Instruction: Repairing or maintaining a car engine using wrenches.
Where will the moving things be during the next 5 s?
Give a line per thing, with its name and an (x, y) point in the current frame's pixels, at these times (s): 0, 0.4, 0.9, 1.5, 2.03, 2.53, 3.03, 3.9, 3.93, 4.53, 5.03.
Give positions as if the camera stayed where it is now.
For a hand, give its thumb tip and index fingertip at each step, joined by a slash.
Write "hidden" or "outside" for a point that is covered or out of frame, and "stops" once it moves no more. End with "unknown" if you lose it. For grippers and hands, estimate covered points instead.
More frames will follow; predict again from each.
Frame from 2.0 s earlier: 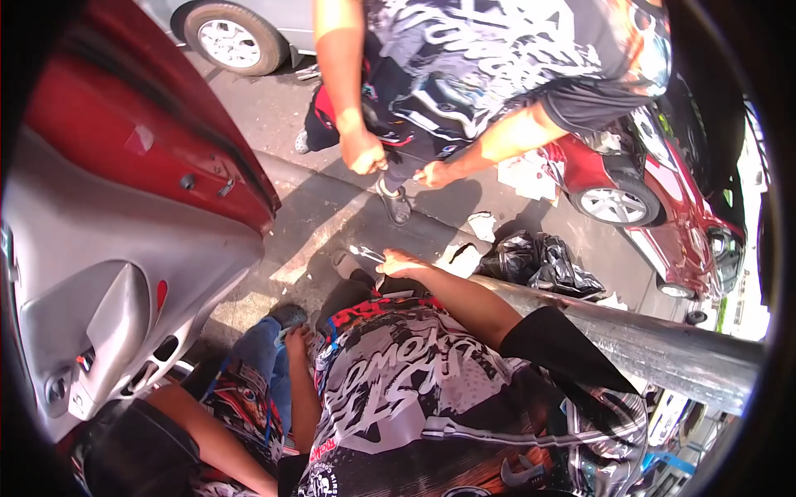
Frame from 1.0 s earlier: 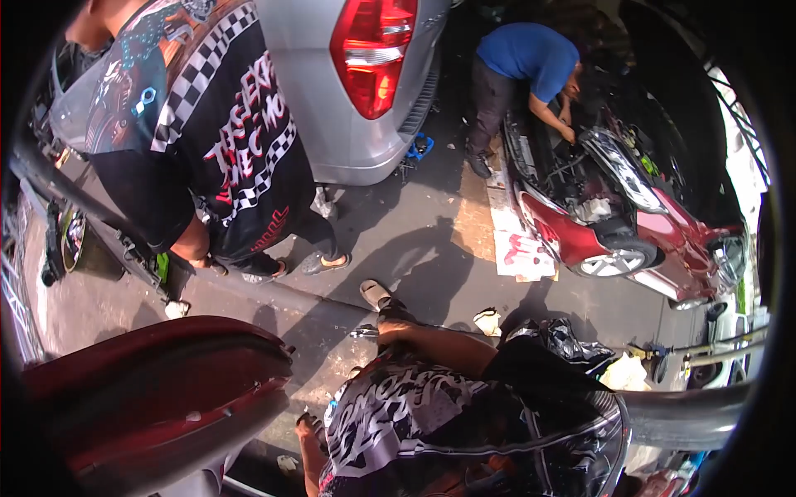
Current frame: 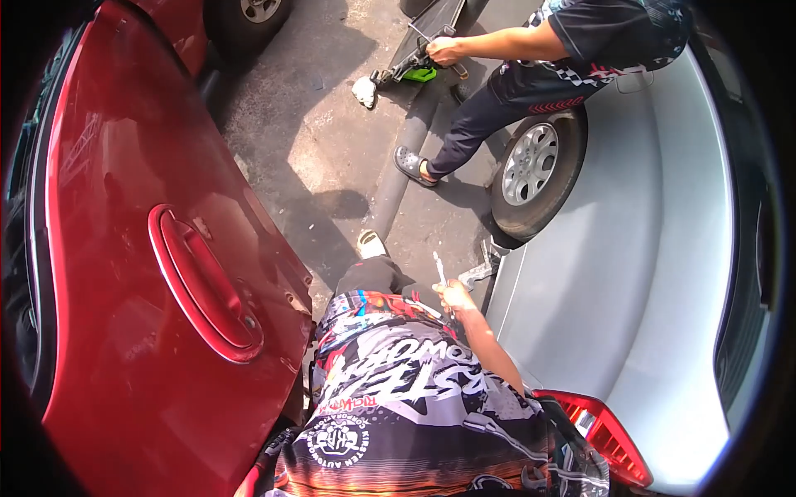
silver double open-end wrench: (442, 273) (466, 158) (380, 56) outside outside outside hidden outside outside outside outside
silver adjustable wrench: (440, 268) (471, 161) (396, 62) outside outside outside hidden outside stops
left hand: (307, 319)/(308, 317) (350, 271)/(347, 268) (401, 78)/(394, 83) outside outside outside unknown
right hand: (432, 285)/(437, 288) (463, 171)/(467, 171) (388, 66)/(391, 66) outside outside outside unknown

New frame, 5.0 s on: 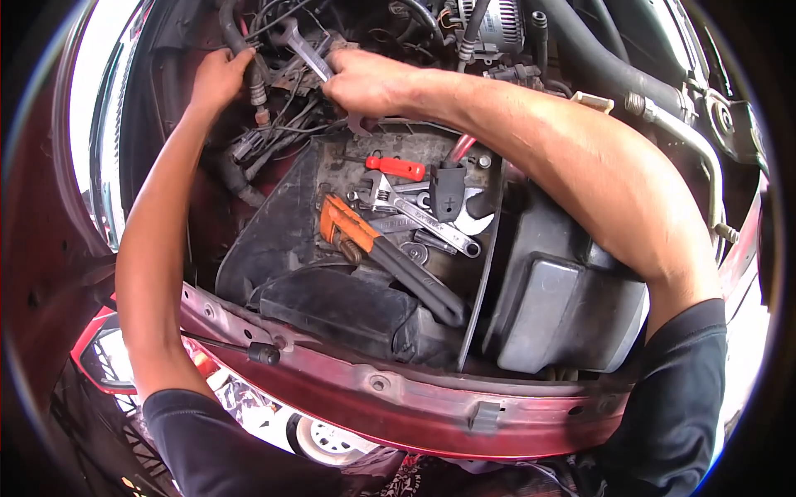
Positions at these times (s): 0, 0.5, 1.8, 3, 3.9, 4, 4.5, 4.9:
silver double open-end wrench: (318, 67) (302, 112) (287, 125) (342, 79) (269, 118) (265, 124) (264, 122) (281, 128)
left hand: (253, 47)/(244, 67) (248, 41)/(232, 63) (254, 36)/(237, 57) stops
right hand: (328, 90)/(333, 92) (315, 130)/(337, 123) (288, 140)/(306, 131) (359, 121)/(340, 107) (298, 139)/(296, 129) (295, 142)/(294, 134) (287, 140)/(288, 129) (315, 160)/(313, 148)

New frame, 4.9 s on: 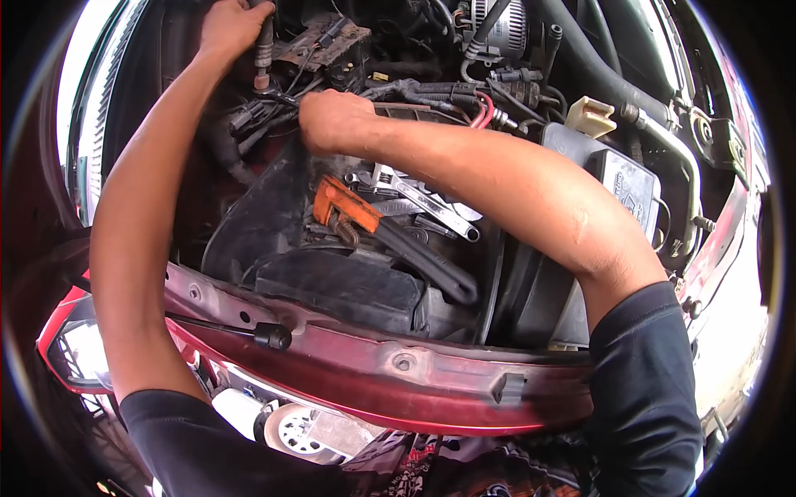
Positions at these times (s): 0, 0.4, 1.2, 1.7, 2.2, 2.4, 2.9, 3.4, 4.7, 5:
silver double open-end wrench: (289, 101) (295, 98) (301, 99) (305, 94) (379, 179) (377, 178) (372, 174) (367, 171) hidden (370, 171)
left hand: (272, 4)/(253, 21) (274, 4)/(255, 21) (250, 48)/(247, 42) (305, 107)/(299, 128) (290, 108)/(282, 114) (271, 62)/(265, 70) (227, 27)/(229, 25) (227, 39)/(233, 26) (233, 48)/(246, 31) (238, 48)/(249, 31)
right hand: (321, 137)/(318, 125) (325, 126)/(323, 114) (334, 125)/(332, 115) (328, 127)/(327, 114) (406, 182)/(404, 170) (428, 202)/(424, 191) (405, 188)/(420, 163) (419, 181)/(422, 168) unknown

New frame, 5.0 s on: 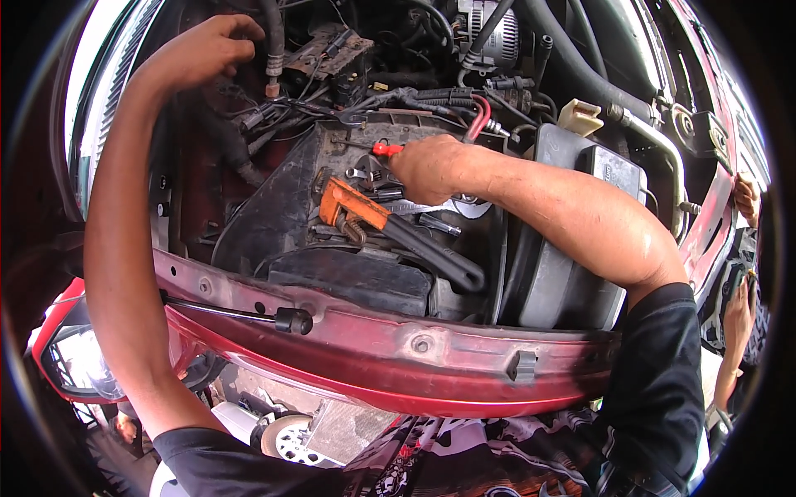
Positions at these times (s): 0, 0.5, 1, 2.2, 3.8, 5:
silver double open-end wrench: (371, 175) (370, 176) (372, 175) (306, 109) (328, 92) (309, 104)
left hand: (248, 53)/(257, 38) (250, 52)/(257, 38) (246, 52)/(256, 38) (240, 60)/(251, 47) (277, 22)/(252, 34) (283, 12)/(262, 27)
right hand: (426, 187)/(415, 181) (425, 187)/(414, 181) (416, 187)/(414, 178) (330, 131)/(340, 126) (342, 110)/(363, 112) (322, 111)/(347, 120)

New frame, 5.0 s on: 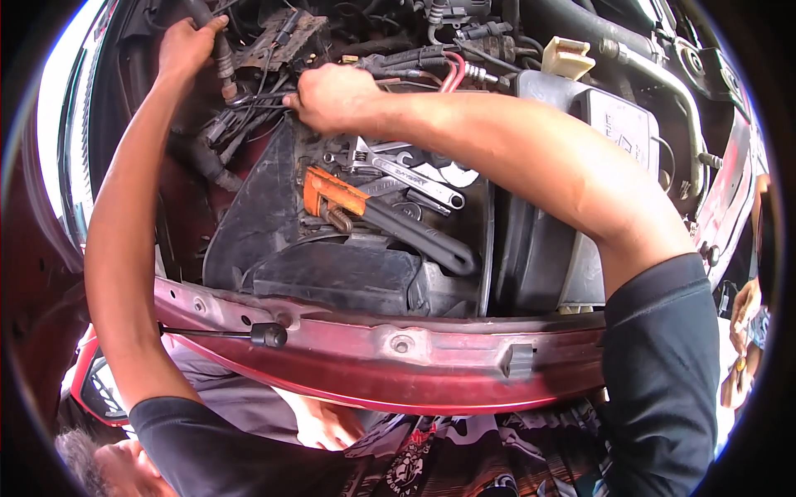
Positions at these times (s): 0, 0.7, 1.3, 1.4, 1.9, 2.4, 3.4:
silver double open-end wrench: (271, 98) (233, 116) (236, 112) (240, 108) (230, 122) (248, 142) (239, 122)
silver adjustable wrench: (408, 175) (408, 175) (408, 175) (408, 175) (408, 175) (408, 175) (301, 88)
left hand: (227, 15)/(212, 34) (229, 21)/(212, 37) (231, 22)/(213, 37) (237, 14)/(221, 31) (233, 101)/(228, 124) (247, 106)/(255, 110) (263, 140)/(229, 124)
right hand: (285, 103)/(316, 104) (247, 149)/(249, 160) (244, 141)/(243, 152) (238, 144)/(238, 152) (227, 130)/(228, 146) (226, 137)/(231, 137) (338, 92)/(328, 77)

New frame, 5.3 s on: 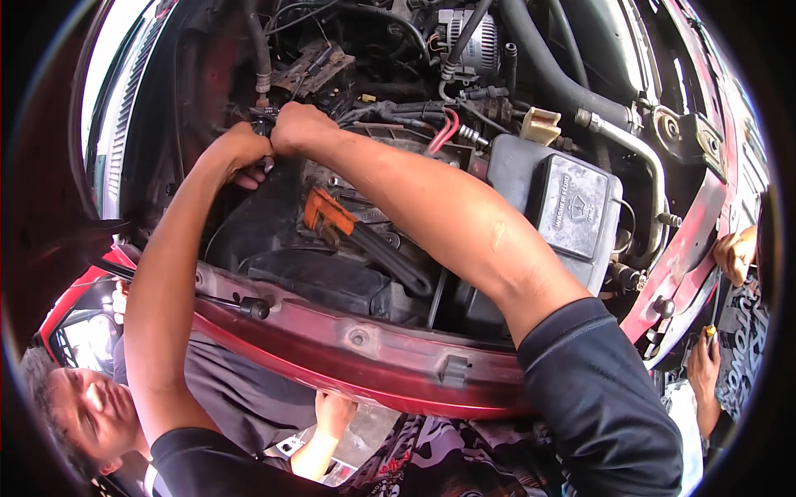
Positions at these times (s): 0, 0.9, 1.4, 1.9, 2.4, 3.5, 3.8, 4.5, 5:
silver double open-end wrench: (264, 143) (260, 144) (263, 147) (266, 148) (253, 155) (248, 162) (247, 164) (245, 168) (264, 149)
silver adjustable wrench: (274, 117) (267, 115) (277, 119) (279, 119) (274, 69) (333, 73) (327, 78) (325, 97) (270, 115)
left hand: (273, 152)/(264, 147) (280, 158)/(273, 156) (274, 157)/(272, 161) (274, 157)/(274, 153) (323, 339)/(297, 295) (347, 388)/(315, 349) unknown
right hand: (279, 150)/(286, 133) (267, 154)/(278, 132) (284, 136)/(298, 134) (290, 145)/(299, 140) (282, 80)/(282, 95) (298, 48)/(311, 77) (286, 58)/(312, 88) (289, 91)/(311, 108) (271, 135)/(281, 125)

